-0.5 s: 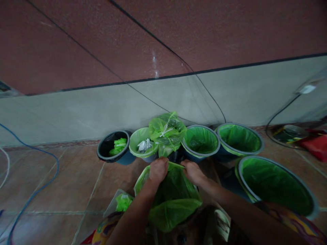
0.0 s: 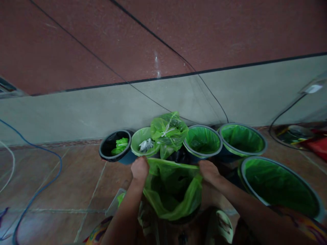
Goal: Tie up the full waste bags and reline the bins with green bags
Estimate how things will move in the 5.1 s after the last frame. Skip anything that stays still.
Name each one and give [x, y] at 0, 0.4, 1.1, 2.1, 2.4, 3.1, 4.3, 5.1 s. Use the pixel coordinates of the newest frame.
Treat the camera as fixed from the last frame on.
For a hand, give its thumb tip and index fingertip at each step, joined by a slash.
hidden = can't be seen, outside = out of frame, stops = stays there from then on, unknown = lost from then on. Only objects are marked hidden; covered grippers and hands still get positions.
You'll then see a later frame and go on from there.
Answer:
green plastic bin liner: [173, 188] [172, 194] [174, 192] [173, 199] [174, 195] [174, 195] [171, 199] [166, 196]
left hand: [145, 161]/[146, 162] [157, 170]/[155, 155] [155, 168]/[155, 166] [173, 172]/[173, 169] [168, 171]/[167, 171] [164, 169]/[165, 170] [152, 178]/[153, 177] [149, 181]/[151, 184]
right hand: [202, 169]/[199, 169] [191, 175]/[186, 175] [198, 172]/[196, 171] [180, 172]/[182, 159] [193, 163]/[190, 166] [193, 168]/[189, 165] [169, 168]/[166, 166] [165, 161]/[166, 163]

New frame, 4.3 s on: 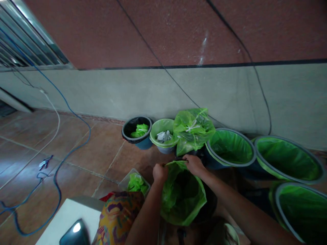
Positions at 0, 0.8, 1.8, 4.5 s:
green plastic bin liner: [182, 193] [177, 188] [178, 188] [188, 189]
left hand: [167, 167]/[168, 167] [163, 169]/[164, 172] [162, 172]/[163, 174] [182, 218]/[179, 214]
right hand: [186, 163]/[182, 160] [182, 155]/[182, 158] [189, 157]/[186, 159] unknown

